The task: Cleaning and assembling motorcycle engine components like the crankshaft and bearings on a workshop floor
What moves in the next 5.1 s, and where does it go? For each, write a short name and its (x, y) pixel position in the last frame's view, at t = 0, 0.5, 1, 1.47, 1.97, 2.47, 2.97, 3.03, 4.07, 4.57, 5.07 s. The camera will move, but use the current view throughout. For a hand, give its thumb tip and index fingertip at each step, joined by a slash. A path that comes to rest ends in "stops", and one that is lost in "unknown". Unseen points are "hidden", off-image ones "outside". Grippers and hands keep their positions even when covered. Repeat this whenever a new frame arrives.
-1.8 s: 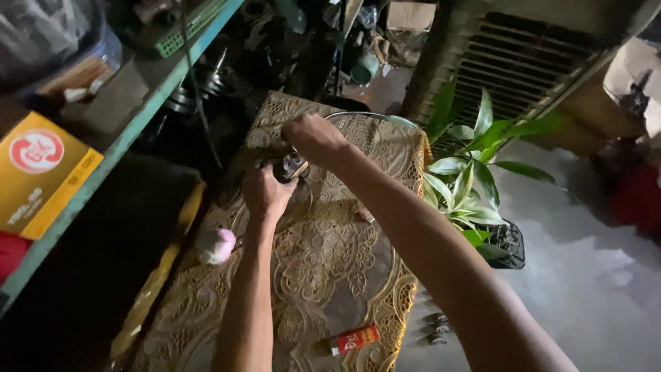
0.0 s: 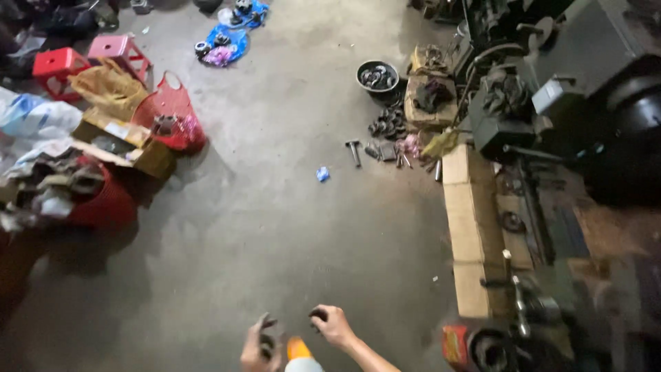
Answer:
crankshaft with connecting rod: hidden (254, 19) (254, 19) (254, 19) (254, 19) (254, 19) (256, 18) (257, 14) outside outside outside
left hand: (281, 339)/(267, 317) (266, 163)/(263, 149) (258, 38)/(257, 34) (244, 7)/(243, 10) outside (276, 12)/(275, 13) (269, 10)/(268, 12) (268, 9)/(267, 11) outside outside outside

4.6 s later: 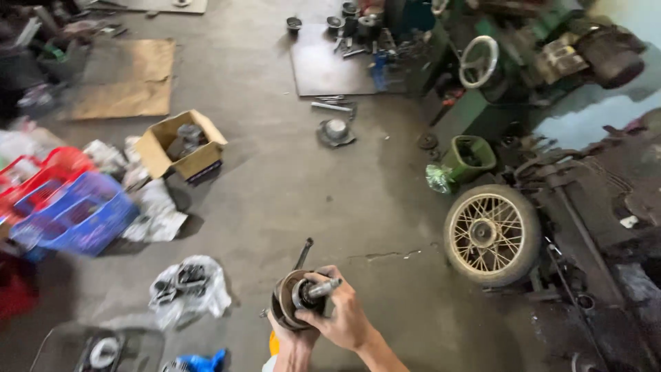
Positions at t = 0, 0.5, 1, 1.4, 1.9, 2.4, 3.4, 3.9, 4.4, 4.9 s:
crankshaft with connecting rod: (297, 300) (299, 144) (317, 50) (313, 9) outside outside (335, 12) (334, 23) (333, 21) (336, 29)
left hand: (278, 281)/(297, 263) (284, 130)/(292, 127) (311, 32)/(318, 36) (302, 1)/(308, 4) outside outside outside/(341, 3) (335, 16)/(338, 20) (335, 12)/(337, 16) (333, 21)/(338, 21)
right hand: (297, 313)/(303, 276) (325, 146)/(324, 115) (319, 62)/(322, 53) (319, 7)/outside outside outside (338, 18)/(336, 19) (337, 24)/(334, 26) (335, 24)/(332, 25) (342, 35)/(333, 39)

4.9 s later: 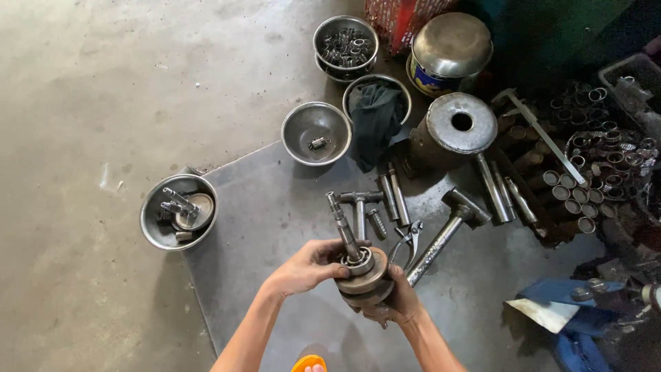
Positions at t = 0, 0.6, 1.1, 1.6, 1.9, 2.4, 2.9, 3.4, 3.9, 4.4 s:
crankshaft with connecting rod: (364, 277) (346, 250) (298, 267) (294, 277) (294, 273) (307, 283) (337, 298) (340, 290) (338, 286) (325, 268)
left hand: (345, 274)/(365, 246) (310, 244)/(344, 232) (313, 288)/(294, 261) (310, 303)/(286, 260) (313, 298)/(284, 255) (299, 285)/(307, 285) (306, 276)/(341, 301) (307, 271)/(346, 307) (303, 270)/(347, 301) (336, 296)/(309, 275)
right hand: (393, 267)/(355, 277) (360, 281)/(378, 247) (378, 239)/(372, 216) (396, 235)/(391, 250) (388, 248)/(386, 248) (381, 239)/(379, 229) (375, 218)/(376, 218) (360, 218)/(357, 203) (352, 225)/(351, 206) (344, 262)/(336, 243)

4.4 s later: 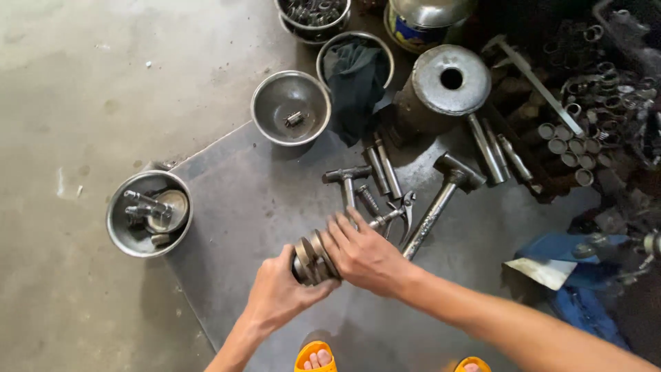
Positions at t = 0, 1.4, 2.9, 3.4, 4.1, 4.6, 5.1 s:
crankshaft with connecting rod: (317, 258) (346, 264) (315, 261) (324, 253) (303, 241) (303, 247) (298, 246)
left hand: (332, 286)/(301, 267) (343, 285)/(341, 268) (276, 252)/(317, 247) (282, 251)/(327, 249) (265, 258)/(311, 225) (316, 242)/(304, 216) (279, 226)/(290, 217)
right hand: (337, 250)/(326, 232) (380, 241)/(367, 223) (338, 252)/(328, 188) (350, 207)/(349, 169) (298, 268)/(293, 256) (332, 238)/(346, 201) (342, 228)/(362, 184)

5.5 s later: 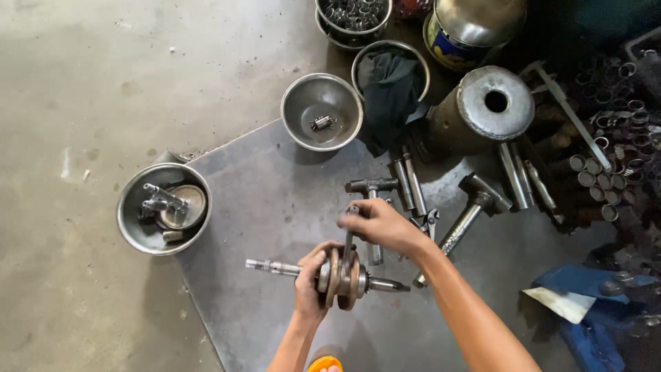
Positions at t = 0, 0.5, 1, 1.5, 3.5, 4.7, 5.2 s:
crankshaft with connecting rod: (342, 277) (295, 215) (301, 213) stops
near-empty steel bowl: (321, 112) (321, 112) (321, 112) (322, 127) outside (649, 51) (368, 273)
short steel pin: (321, 123) (321, 123) (321, 123) hidden hidden hidden (316, 296)
left hand: (323, 255)/(343, 245) (272, 223)/(269, 222) (251, 249)/(264, 253) (318, 132)/(316, 130) unknown
right hand: (346, 214)/(353, 227) (302, 234)/(295, 223) (358, 150)/(355, 167) (332, 157)/(335, 165) outside (615, 126)/(607, 106) (398, 246)/(394, 242)

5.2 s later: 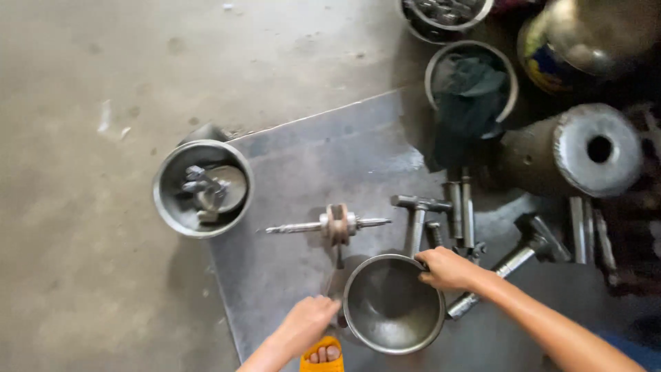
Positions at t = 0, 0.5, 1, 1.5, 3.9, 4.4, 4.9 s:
near-empty steel bowl: (393, 304) (392, 284) (424, 296) (450, 273) hidden hidden hidden
steel bowl of crank parts: (202, 189) (205, 188) (336, 126) (385, 118) hidden hidden hidden
left hand: (325, 319)/(328, 309) (211, 219)/(209, 219) (308, 160)/(313, 162) (344, 150)/(348, 155) unknown
right hand: (427, 278)/(423, 272) (432, 272)/(431, 265) (469, 290)/(463, 281) (500, 275)/(488, 264) unknown

